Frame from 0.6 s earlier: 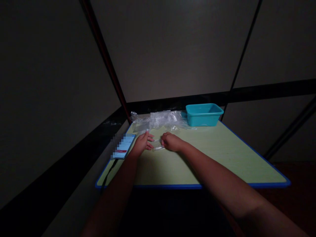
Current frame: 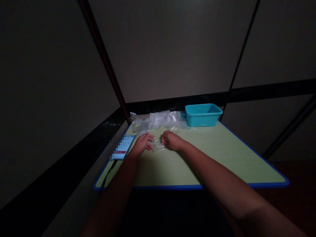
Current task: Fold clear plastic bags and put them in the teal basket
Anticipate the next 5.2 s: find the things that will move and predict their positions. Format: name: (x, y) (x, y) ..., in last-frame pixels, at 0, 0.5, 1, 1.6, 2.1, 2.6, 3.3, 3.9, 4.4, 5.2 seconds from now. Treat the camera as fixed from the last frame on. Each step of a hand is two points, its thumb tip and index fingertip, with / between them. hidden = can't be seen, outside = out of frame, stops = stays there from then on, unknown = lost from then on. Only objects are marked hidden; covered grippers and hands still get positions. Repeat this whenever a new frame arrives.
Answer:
left hand: (149, 131)/(154, 137) (149, 131)/(157, 135) (150, 131)/(157, 136) (151, 132)/(157, 137) (150, 131)/(157, 137) (150, 131)/(156, 138) (155, 135)/(157, 142) (156, 137)/(157, 144) (154, 134)/(155, 143) (153, 133)/(155, 142)
right hand: (164, 143)/(163, 144) (164, 141)/(163, 142) (165, 147)/(165, 143) (164, 146)/(164, 145) (165, 147)/(166, 143) (165, 147)/(166, 144) (166, 146)/(164, 134) (164, 146)/(162, 135) (161, 146)/(160, 134) (164, 145)/(163, 134)

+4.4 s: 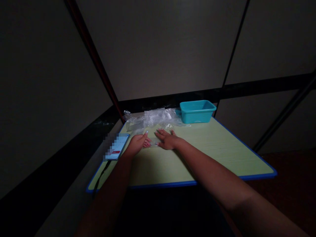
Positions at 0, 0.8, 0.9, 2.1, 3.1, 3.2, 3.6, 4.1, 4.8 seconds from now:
left hand: (149, 132)/(150, 141) (148, 131)/(150, 140) (148, 131)/(150, 140) (169, 145)/(165, 133) (168, 146)/(164, 134) (168, 145)/(165, 134) (166, 143)/(163, 136) (164, 142)/(160, 136) (155, 140)/(146, 135)
right hand: (156, 144)/(155, 132) (159, 143)/(158, 132) (163, 143)/(161, 132) (167, 148)/(161, 133) (164, 151)/(160, 135) (164, 152)/(160, 135) (162, 152)/(160, 134) (160, 154)/(161, 134) (157, 155)/(161, 132)

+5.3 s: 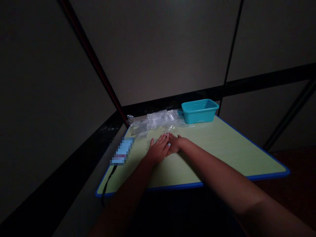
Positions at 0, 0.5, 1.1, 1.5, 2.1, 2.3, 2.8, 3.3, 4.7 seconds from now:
left hand: (168, 144)/(169, 136) (167, 144)/(165, 139) (163, 143)/(160, 136) (162, 145)/(161, 137) (158, 140)/(155, 130) (159, 140)/(157, 131) (159, 140)/(156, 131) (160, 143)/(153, 135) (143, 132)/(151, 139)
right hand: (165, 158)/(163, 136) (163, 157)/(164, 136) (162, 157)/(164, 135) (164, 150)/(162, 132) (165, 139)/(164, 137) (163, 140)/(165, 136) (162, 140)/(167, 135) (165, 137)/(167, 136) (163, 142)/(163, 137)

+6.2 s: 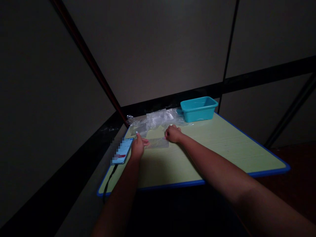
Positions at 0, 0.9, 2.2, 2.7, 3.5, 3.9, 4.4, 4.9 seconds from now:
left hand: (138, 132)/(148, 142) (139, 132)/(146, 136) (149, 136)/(151, 136) (164, 145)/(163, 138) (164, 146)/(163, 139) (160, 144)/(159, 137) (160, 144)/(159, 138) (163, 146)/(159, 138)
right hand: (165, 138)/(166, 138) (166, 138)/(167, 138) (166, 139)/(167, 139) (166, 139)/(167, 138) (168, 137)/(169, 137) (164, 140)/(165, 132) (165, 152)/(161, 131) (164, 150)/(162, 131)

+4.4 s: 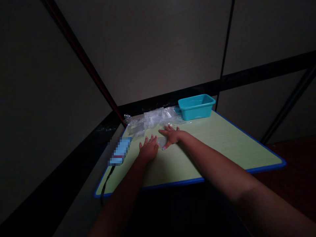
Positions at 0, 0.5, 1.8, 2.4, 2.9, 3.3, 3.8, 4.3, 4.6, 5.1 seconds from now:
left hand: (158, 143)/(157, 137) (161, 145)/(157, 137) (154, 142)/(150, 136) (153, 142)/(147, 137) (164, 143)/(165, 133) (158, 139)/(154, 133) (152, 141)/(150, 135) (153, 141)/(149, 136) (154, 140)/(149, 134) (166, 144)/(165, 135)
right hand: (163, 150)/(159, 130) (162, 149)/(159, 130) (157, 146)/(156, 135) (159, 147)/(159, 134) (158, 150)/(154, 136) (156, 149)/(155, 133) (154, 139)/(153, 132) (159, 145)/(156, 135) (160, 145)/(158, 134) (163, 147)/(159, 134)

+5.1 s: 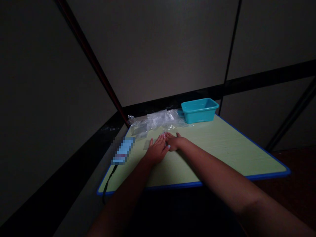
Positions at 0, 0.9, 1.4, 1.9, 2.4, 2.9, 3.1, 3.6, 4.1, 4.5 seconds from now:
left hand: (168, 146)/(167, 137) (156, 144)/(150, 138) (159, 142)/(153, 135) (166, 144)/(165, 138) (160, 143)/(157, 137) (160, 143)/(157, 137) (159, 141)/(154, 135) (162, 145)/(162, 139) (159, 142)/(155, 135) (162, 145)/(162, 139)

